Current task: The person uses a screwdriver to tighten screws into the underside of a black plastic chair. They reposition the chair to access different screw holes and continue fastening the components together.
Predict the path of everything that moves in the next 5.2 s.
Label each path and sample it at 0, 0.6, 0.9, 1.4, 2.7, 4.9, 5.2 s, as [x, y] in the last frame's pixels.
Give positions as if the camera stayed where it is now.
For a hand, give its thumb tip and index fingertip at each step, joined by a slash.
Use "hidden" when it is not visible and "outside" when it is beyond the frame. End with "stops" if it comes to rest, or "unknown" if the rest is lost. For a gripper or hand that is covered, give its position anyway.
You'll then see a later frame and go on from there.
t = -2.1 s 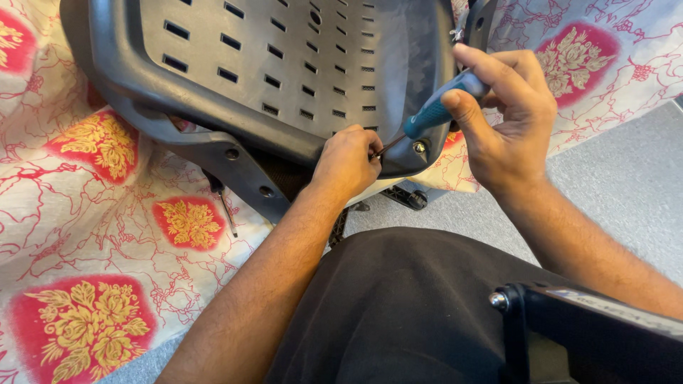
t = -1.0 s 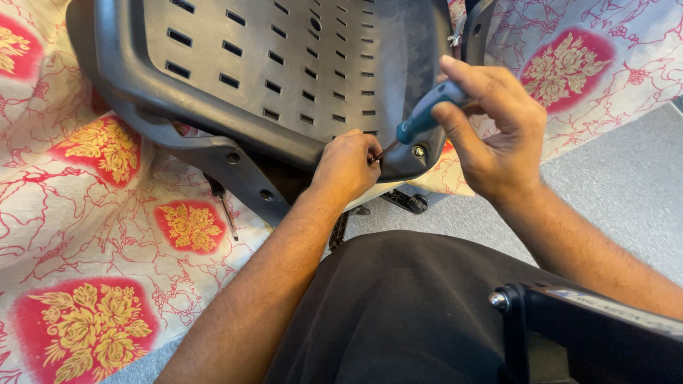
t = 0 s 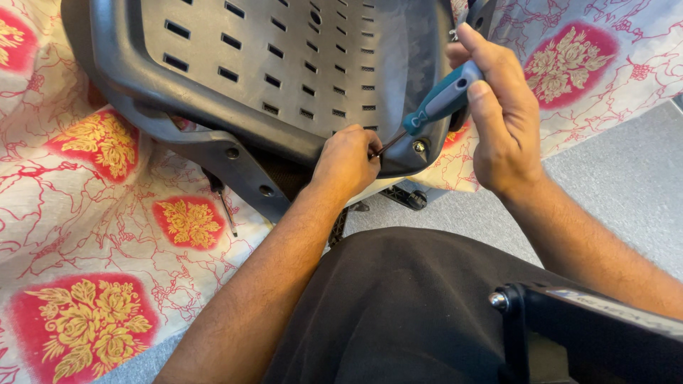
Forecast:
teal and grey screwdriver: [430, 110] [426, 113] [426, 113] [424, 115] [501, 87] [416, 143] [442, 109]
black plastic chair seat with armrests: [288, 58] [288, 58] [288, 58] [288, 58] [288, 58] [292, 41] [303, 31]
small metal screw: [374, 155] [371, 155] [371, 155] [374, 158] [374, 156] [190, 168] [190, 168]
right hand: [469, 86]/[458, 42] [460, 96]/[451, 57] [464, 92]/[449, 54] [441, 92]/[440, 56] [532, 69]/[570, 15] [379, 92]/[382, 103] [448, 28]/[435, 55]

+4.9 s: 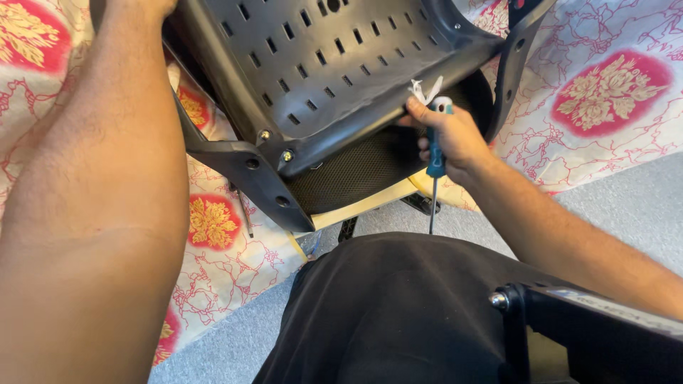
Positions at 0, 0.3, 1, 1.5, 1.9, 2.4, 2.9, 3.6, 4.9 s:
teal and grey screwdriver: [437, 158] [466, 127] [428, 138] [508, 135] [508, 129] [508, 127] [521, 99] [505, 129] [443, 149]
black plastic chair seat with armrests: [331, 48] [342, 39] [324, 33] [317, 28] [306, 36] [291, 58] [281, 47] [265, 48] [280, 51]
small metal screw: hidden hidden hidden hidden hidden [494, 62] [491, 74] [469, 83] [423, 65]
right hand: [406, 104]/[407, 115] [480, 50]/[464, 74] [412, 70]/[412, 79] [500, 79]/[505, 71] [491, 79]/[501, 62] [495, 75]/[505, 63] [487, 84]/[502, 75] [477, 87]/[479, 92] [422, 151]/[427, 135]

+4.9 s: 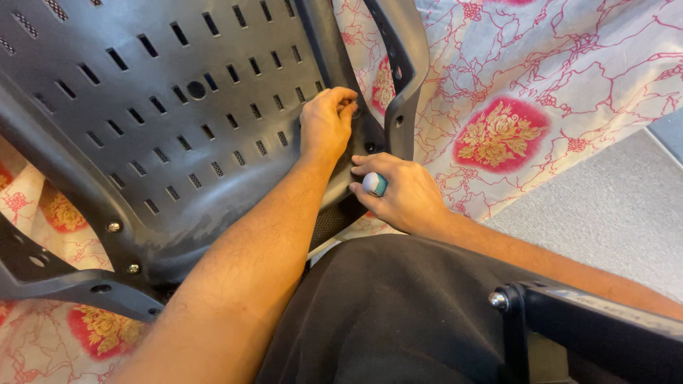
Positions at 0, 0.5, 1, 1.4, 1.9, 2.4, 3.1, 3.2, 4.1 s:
left hand: [352, 103]/[352, 94] [356, 115]/[357, 106] [357, 119]/[354, 109] [353, 121]/[357, 107] [354, 122]/[354, 108] [354, 125]/[349, 105] [354, 124]/[349, 104] [355, 122]/[349, 108] [350, 122]/[348, 101]

